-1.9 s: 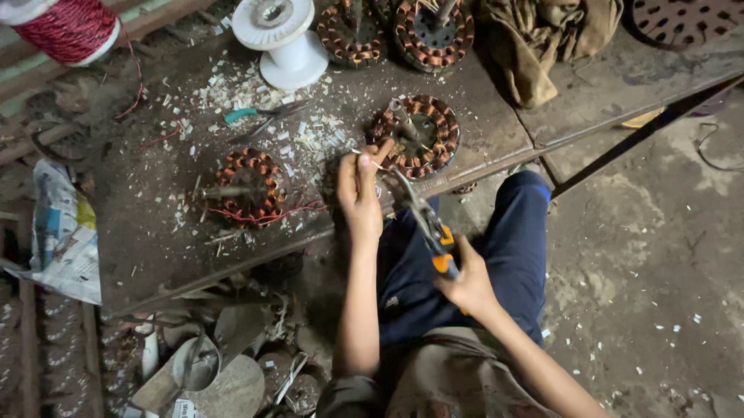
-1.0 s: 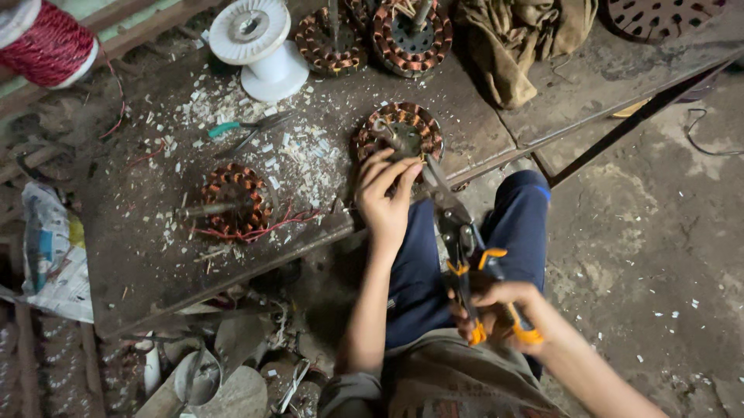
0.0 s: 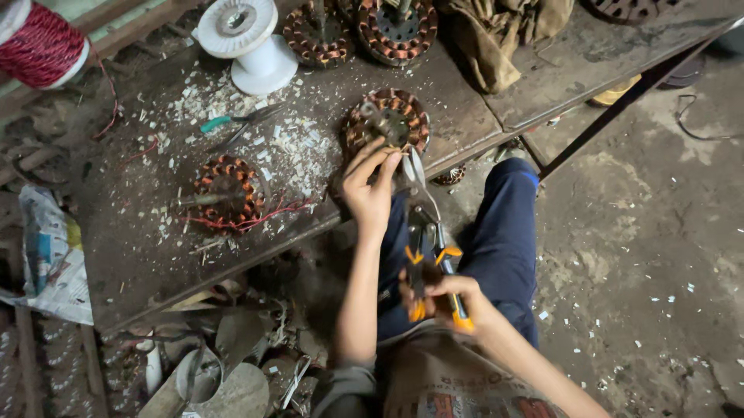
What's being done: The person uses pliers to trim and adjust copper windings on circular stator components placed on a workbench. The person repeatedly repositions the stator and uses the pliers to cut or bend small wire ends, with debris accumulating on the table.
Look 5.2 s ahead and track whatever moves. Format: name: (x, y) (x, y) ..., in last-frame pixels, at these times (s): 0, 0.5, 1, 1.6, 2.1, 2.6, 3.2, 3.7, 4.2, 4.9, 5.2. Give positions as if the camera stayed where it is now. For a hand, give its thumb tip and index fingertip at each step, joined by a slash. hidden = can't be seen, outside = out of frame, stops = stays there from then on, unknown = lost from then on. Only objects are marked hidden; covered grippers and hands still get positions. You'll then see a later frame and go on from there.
orange and black handled snips: (432, 238) (421, 226) (412, 244) (426, 227) (459, 246) (461, 229) (467, 242) (456, 244) (424, 233) (465, 269) (481, 255)
copper-wound stator with shaft: (386, 129) (369, 124) (380, 139) (390, 131) (384, 135) stops
left hand: (395, 153)/(393, 149) (385, 158)/(383, 153) (385, 164)/(382, 158) (386, 164)/(384, 157) (386, 166)/(385, 158) (390, 171)/(389, 164) (380, 163)/(374, 157) (395, 165)/(390, 156) (373, 181)/(370, 172) (404, 172)/(403, 165) (399, 181)/(397, 176)
right hand: (433, 290)/(408, 278) (421, 261)/(435, 240) (421, 296)/(391, 278) (428, 254)/(447, 235) (478, 305)/(452, 292) (480, 270)/(480, 245) (479, 303)/(462, 286) (485, 293)/(460, 293) (437, 267)/(453, 243) (474, 328)/(458, 311) (479, 319)/(465, 295)

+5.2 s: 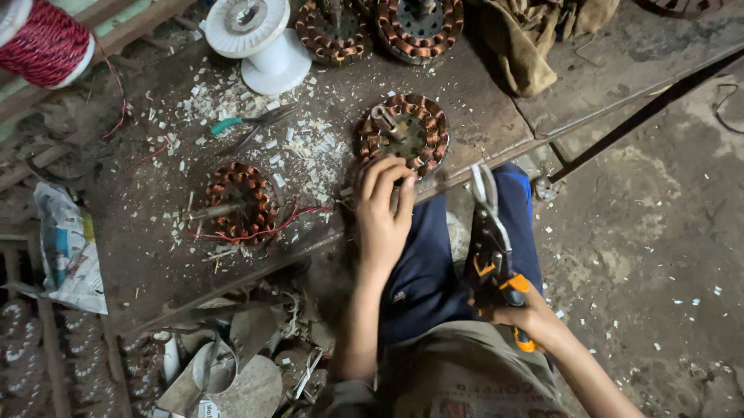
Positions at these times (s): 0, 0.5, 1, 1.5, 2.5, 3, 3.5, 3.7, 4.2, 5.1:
orange and black handled snips: (495, 253) (457, 255) (493, 241) (514, 241) (510, 259) (515, 268) (518, 257) (511, 258) (497, 265) (488, 271)
copper-wound stator with shaft: (402, 135) (402, 135) (402, 135) (406, 146) (407, 144) (411, 143) (410, 147) (410, 147) (412, 144) (415, 143)
left hand: (411, 182)/(409, 176) (490, 261)/(481, 243) (429, 210)/(425, 201) (414, 140)/(402, 129) (420, 139)/(406, 133) (419, 138)/(409, 140) (420, 140)/(408, 138) (421, 141)/(409, 138) (425, 142)/(411, 138) (429, 146)/(415, 139)
right hand: (493, 318)/(478, 294) (478, 285)/(484, 247) (491, 291)/(501, 267) (530, 298)/(543, 300) (526, 327)/(547, 328) (531, 328)/(547, 327) (540, 319)/(563, 317) (531, 329)/(553, 319) (506, 323)/(518, 304) (498, 330)/(498, 330)

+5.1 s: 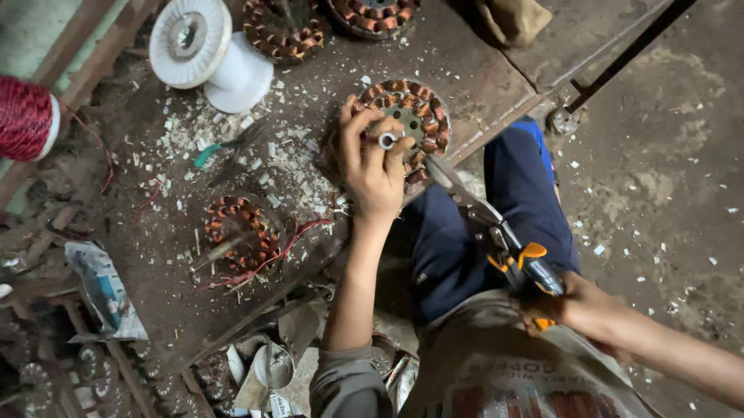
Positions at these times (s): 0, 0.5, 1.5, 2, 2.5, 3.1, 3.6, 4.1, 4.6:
orange and black handled snips: (503, 242) (511, 223) (479, 245) (484, 235) (482, 212) (484, 232) (482, 243) (475, 254) (488, 261)
copper-wound stator with shaft: (399, 129) (401, 130) (392, 122) (386, 119) (383, 123) (386, 129) stops
left hand: (414, 139)/(397, 127) (418, 147)/(402, 130) (381, 114)/(380, 116) (382, 109)/(375, 106) (397, 120)/(385, 117) (471, 228)/(477, 218) (487, 273)/(522, 258) (482, 275)/(508, 265) (497, 298)/(516, 290)
right hand: (520, 304)/(520, 302) (527, 265)/(548, 271) (496, 304)/(490, 292) (499, 295)/(496, 293) (498, 266)/(497, 248) (510, 287)/(481, 276) (515, 279)/(490, 263) (490, 329)/(470, 314) (496, 339)/(487, 324)

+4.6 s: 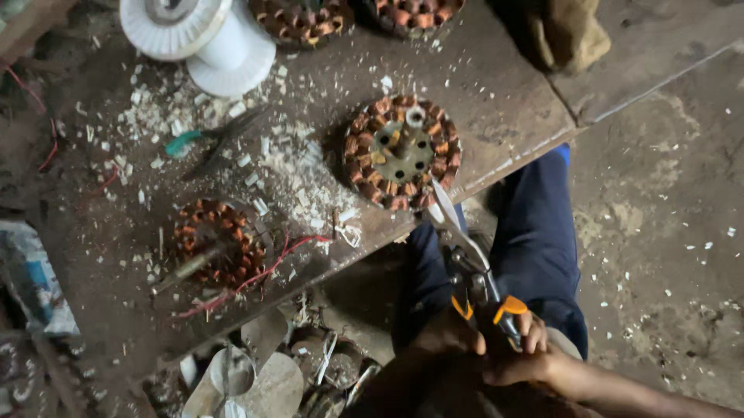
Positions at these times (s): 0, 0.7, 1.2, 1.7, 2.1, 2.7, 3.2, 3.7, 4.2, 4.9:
orange and black handled snips: (479, 284) (469, 278) (469, 270) (469, 268) (466, 256) (460, 230) (470, 212) (462, 209) stops
copper-wound stator with shaft: (402, 153) (402, 153) (402, 153) (402, 153) (402, 153) (374, 149) (376, 135) (384, 146) (373, 137) (367, 135)
left hand: (493, 341)/(513, 332) (477, 325)/(487, 319) (494, 310)/(507, 296) (493, 308)/(505, 300) (436, 238)/(375, 204) (358, 116)/(366, 95) (375, 104)/(372, 62) (361, 134)/(376, 87) (342, 124)/(359, 84) (349, 121)/(360, 85)
right hand: (476, 362)/(466, 342) (509, 373)/(496, 366) (506, 357)/(497, 347) (482, 344)/(474, 333) (495, 330)/(478, 301) (482, 271)/(474, 234) (501, 271)/(477, 219) (482, 244)/(487, 204) (488, 263)/(481, 227) (494, 252)/(474, 199)

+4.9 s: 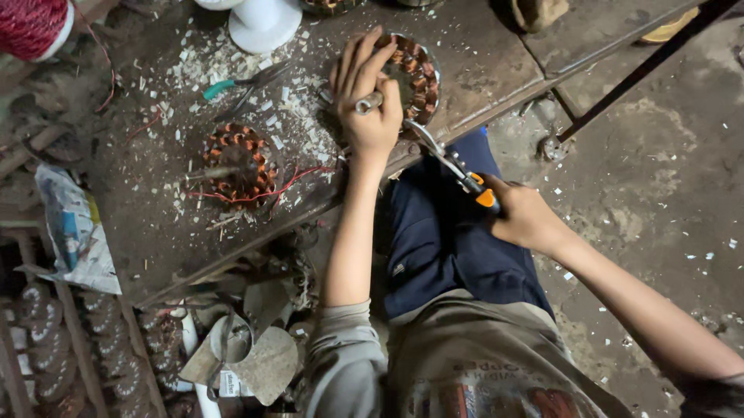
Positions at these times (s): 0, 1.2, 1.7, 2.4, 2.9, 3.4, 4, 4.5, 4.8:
orange and black handled snips: (467, 181) (483, 179) (485, 185) (482, 178) (483, 179) (487, 182) (483, 189) stops
copper-wound stator with shaft: (391, 85) (394, 76) (394, 87) (397, 80) (400, 78) (400, 83) (389, 93) (390, 97) (401, 99)
left hand: (379, 75)/(388, 45) (381, 74)/(389, 44) (384, 78)/(391, 46) (387, 79)/(393, 48) (392, 76)/(398, 47) (387, 77)/(393, 52) (388, 70)/(387, 31) (395, 83)/(400, 45) (396, 89)/(413, 50)
right hand: (496, 220)/(477, 174) (496, 218)/(485, 177) (497, 218)/(480, 188) (493, 208)/(483, 181) (501, 211)/(488, 199) (508, 218)/(495, 183) (502, 224)/(481, 195) (504, 224)/(489, 213) (504, 226)/(490, 208)

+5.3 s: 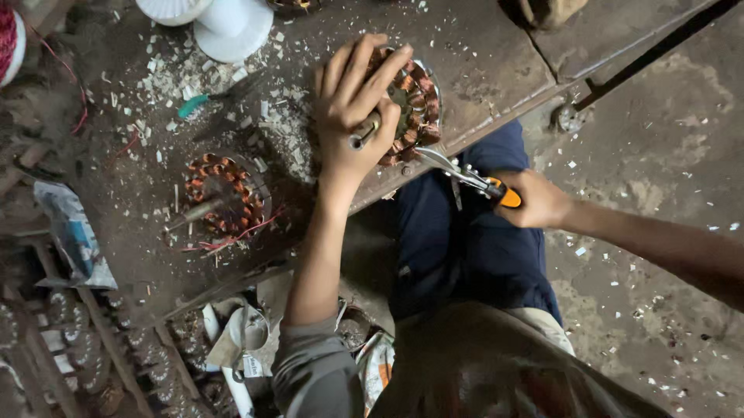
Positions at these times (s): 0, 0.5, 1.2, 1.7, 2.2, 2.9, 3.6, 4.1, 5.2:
orange and black handled snips: (484, 186) (503, 179) (480, 193) (482, 195) (483, 201) (487, 182) (470, 206) (467, 188) (481, 207)
left hand: (380, 97)/(399, 56) (380, 97)/(397, 49) (373, 99)/(391, 53) (374, 100)/(392, 55) (382, 100)/(403, 57) (371, 102)/(390, 51) (378, 92)/(411, 51) (391, 97)/(425, 51) (386, 93)/(412, 53)
right hand: (500, 216)/(496, 202) (516, 221)/(505, 209) (499, 230)/(481, 207) (497, 228)/(489, 199) (502, 232)/(493, 210) (500, 228)/(488, 181) (476, 242)/(469, 196) (481, 216)/(484, 187) (495, 253)/(487, 246)

